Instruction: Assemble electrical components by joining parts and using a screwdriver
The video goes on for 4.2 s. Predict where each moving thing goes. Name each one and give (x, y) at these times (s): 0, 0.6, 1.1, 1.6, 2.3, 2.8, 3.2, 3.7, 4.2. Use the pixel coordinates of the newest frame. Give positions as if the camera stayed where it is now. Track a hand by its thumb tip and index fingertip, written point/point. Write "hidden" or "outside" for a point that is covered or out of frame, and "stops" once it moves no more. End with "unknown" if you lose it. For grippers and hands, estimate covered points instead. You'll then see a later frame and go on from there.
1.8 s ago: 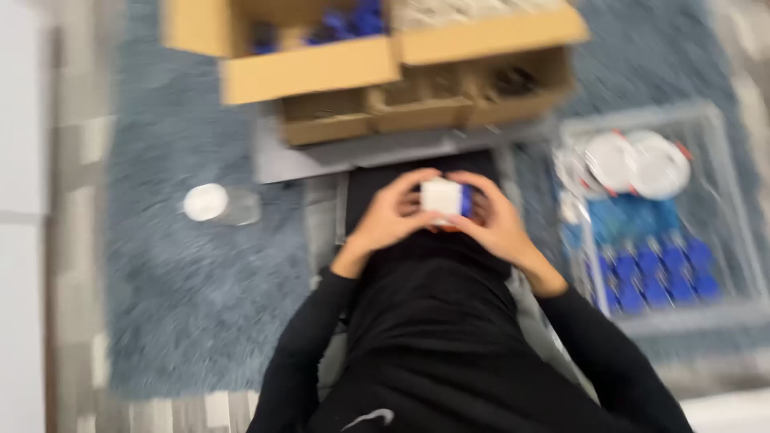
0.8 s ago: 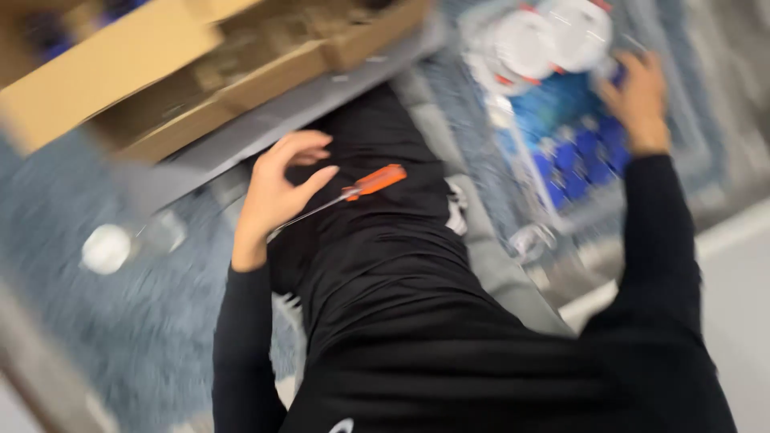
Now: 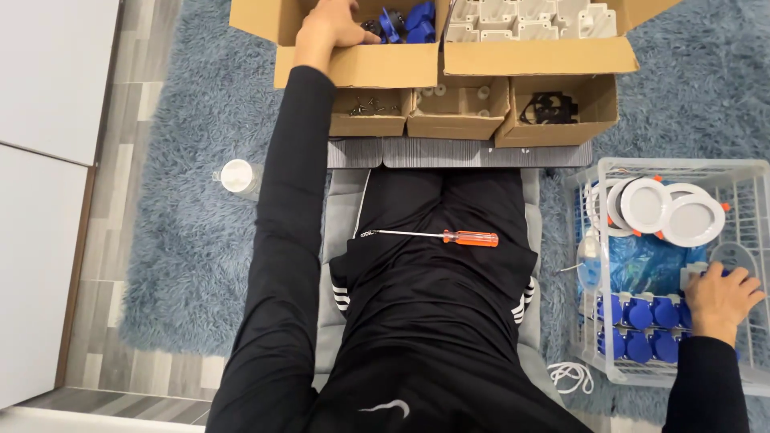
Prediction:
assembled blue and white socket: (694, 277) (705, 293) stops
blue socket insert with black core: hidden hidden (361, 9) (418, 137) (442, 168) stops
left hand: (374, 44)/(353, 8) (380, 38)/(360, 32) (365, 14)/outside (425, 162)/(425, 121) (443, 182)/(451, 172) (441, 184)/(447, 174) (443, 179)/(447, 156) stops
right hand: (697, 273)/(719, 270) (702, 245)/(735, 253) (578, 115)/(577, 110) (550, 102)/(557, 104) (570, 106)/(563, 91) (573, 108)/(573, 99) (552, 111)/(560, 95) (553, 116)/(566, 106) (556, 108)/(558, 98)

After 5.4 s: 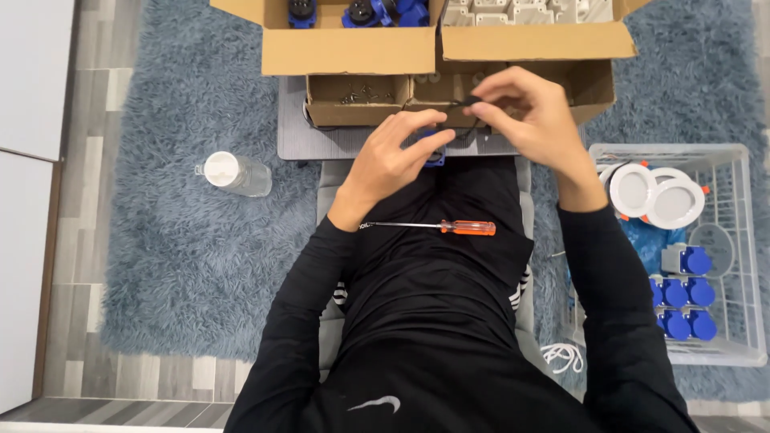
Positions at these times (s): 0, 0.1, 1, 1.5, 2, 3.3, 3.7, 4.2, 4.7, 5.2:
blue socket insert with black core: (431, 147) (430, 146) (435, 148) (433, 149) (433, 148) (432, 147) (431, 142) (432, 144) (439, 149) (448, 152)
black rubber gasket: (463, 103) (450, 104) (435, 144) (433, 145) (432, 148) (432, 148) (431, 143) (432, 144) (439, 150) (448, 153)
left hand: (433, 145)/(450, 131) (433, 144)/(439, 135) (425, 149)/(429, 149) (425, 150)/(429, 149) (433, 160)/(429, 147) (432, 165)/(418, 145) (434, 162)/(414, 133) (434, 160)/(414, 132) (435, 166)/(429, 137) (432, 155)/(437, 139)
right hand: (477, 111)/(479, 95) (464, 113)/(463, 95) (446, 152)/(447, 149) (444, 150)/(443, 150) (445, 151)/(445, 152) (447, 158)/(443, 154) (444, 153)/(442, 150) (442, 154)/(445, 153) (453, 140)/(452, 137) (462, 140)/(463, 126)

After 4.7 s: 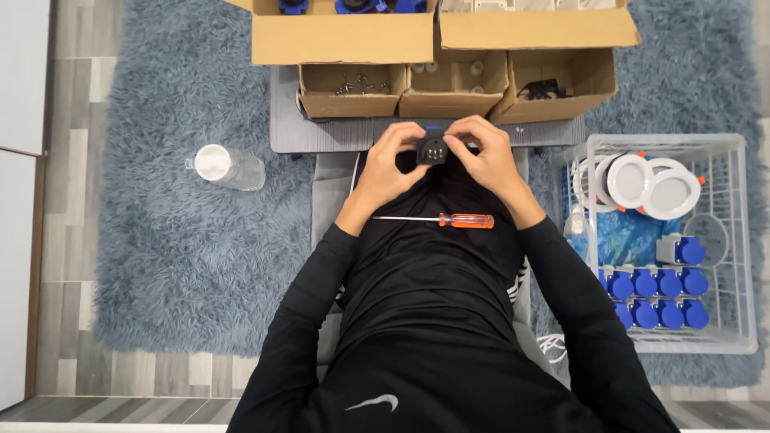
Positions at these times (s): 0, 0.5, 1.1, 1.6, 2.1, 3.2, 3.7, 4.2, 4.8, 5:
blue socket insert with black core: (433, 147) (443, 150) (430, 135) (417, 152) (396, 145) (441, 184) (425, 171) (413, 168) (411, 162) (405, 156)
black rubber gasket: (433, 148) (443, 152) (433, 136) (419, 152) (401, 144) hidden hidden hidden hidden hidden
white socket housing: outside outside outside outside outside (443, 186) (429, 167) (419, 156) (423, 158) (419, 153)
left hand: (430, 164)/(423, 135) (427, 153)/(432, 137) (414, 152)/(415, 106) (408, 180)/(401, 124) (410, 179)/(387, 122) (448, 216)/(455, 170) (433, 174)/(425, 119) (429, 179)/(409, 121) (420, 155)/(417, 132) (413, 148)/(415, 130)
right hand: (447, 138)/(446, 134) (456, 138)/(458, 124) (449, 119)/(447, 103) (567, 10)/outside outside (440, 207)/(451, 147) (424, 189)/(434, 138) (435, 93)/(445, 95) (409, 78)/(429, 69) (399, 92)/(425, 82)

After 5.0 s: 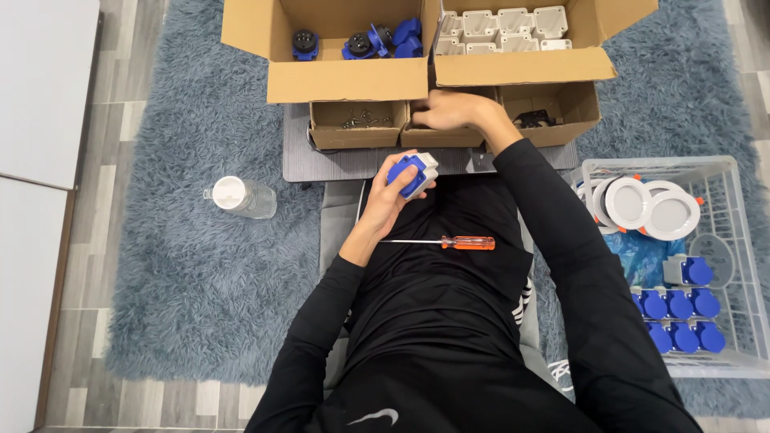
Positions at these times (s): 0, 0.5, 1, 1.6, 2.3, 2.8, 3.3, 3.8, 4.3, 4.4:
blue socket insert with black core: (407, 176) (398, 173) (387, 170) (395, 174) (421, 185) (407, 173) (408, 162) (411, 157) stops
white socket housing: (419, 172) (411, 170) (404, 169) (408, 173) (418, 170) (411, 168) (408, 169) stops
small white round plug: hidden hidden (453, 115) (427, 171) (441, 170) (430, 166) hidden hidden hidden hidden
orange-handled screwdriver: (446, 242) (446, 242) (446, 242) (446, 242) (446, 242) (446, 242) (444, 235) (468, 117) (383, 99) (386, 99)
left hand: (414, 168)/(416, 153) (403, 162)/(408, 149) (387, 153)/(401, 146) (403, 161)/(409, 151) (444, 188)/(421, 155) (421, 166)/(413, 150) (425, 179)/(407, 146) (429, 173)/(406, 147) (432, 174)/(399, 141) (427, 171)/(392, 139)
right hand: (400, 118)/(424, 110) (410, 139)/(421, 122) (452, 128)/(442, 110) (432, 176)/(429, 165) (441, 166)/(438, 172) (440, 188)/(436, 189) (466, 246)/(457, 228) (504, 112)/(541, 89) (388, 108)/(391, 82) (391, 109)/(394, 83)

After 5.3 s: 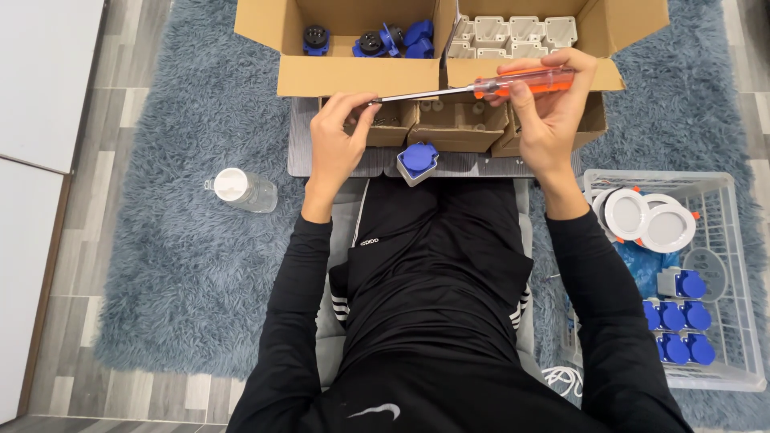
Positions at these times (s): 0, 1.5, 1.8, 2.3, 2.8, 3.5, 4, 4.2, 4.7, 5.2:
orange-handled screwdriver: (481, 88) (473, 107) (457, 109) (454, 108) (451, 111) (449, 119) (448, 119) (449, 119) (452, 116) (453, 113)
small metal screw: (373, 102) (431, 156) (432, 157) (435, 160) stops
left hand: (376, 109)/(376, 98) (419, 185)/(423, 147) (421, 185)/(423, 148) (426, 189)/(423, 151) stops
right hand: (513, 82)/(548, 63) (483, 91)/(505, 40) (465, 101)/(469, 38) (436, 103)/(449, 43) (450, 114)/(439, 49) (453, 120)/(433, 52) (455, 113)/(432, 53) (454, 122)/(436, 54) (458, 115)/(433, 50) (428, 99)/(442, 49)

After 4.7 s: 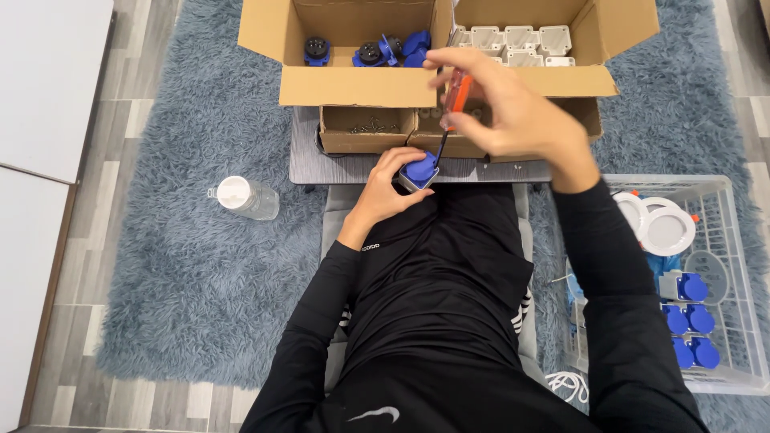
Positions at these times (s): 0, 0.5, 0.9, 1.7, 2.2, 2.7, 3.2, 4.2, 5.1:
orange-handled screwdriver: (450, 120) (451, 117) (449, 123) (448, 126) (449, 128) (454, 118) (435, 113) (474, 97) (483, 97)
left hand: (428, 193)/(424, 157) (429, 193)/(424, 157) (428, 193)/(424, 157) (429, 192)/(424, 156) (430, 193)/(424, 157) (438, 191)/(422, 156) (428, 187)/(416, 158) (384, 122)/(383, 106) (385, 125)/(379, 117)
right hand: (457, 120)/(431, 59) (427, 106)/(440, 58) (454, 128)/(431, 63) (450, 129)/(430, 74) (456, 134)/(440, 80) (452, 111)/(468, 57) (444, 114)/(462, 84) (508, 92)/(540, 68) (521, 90)/(554, 65)

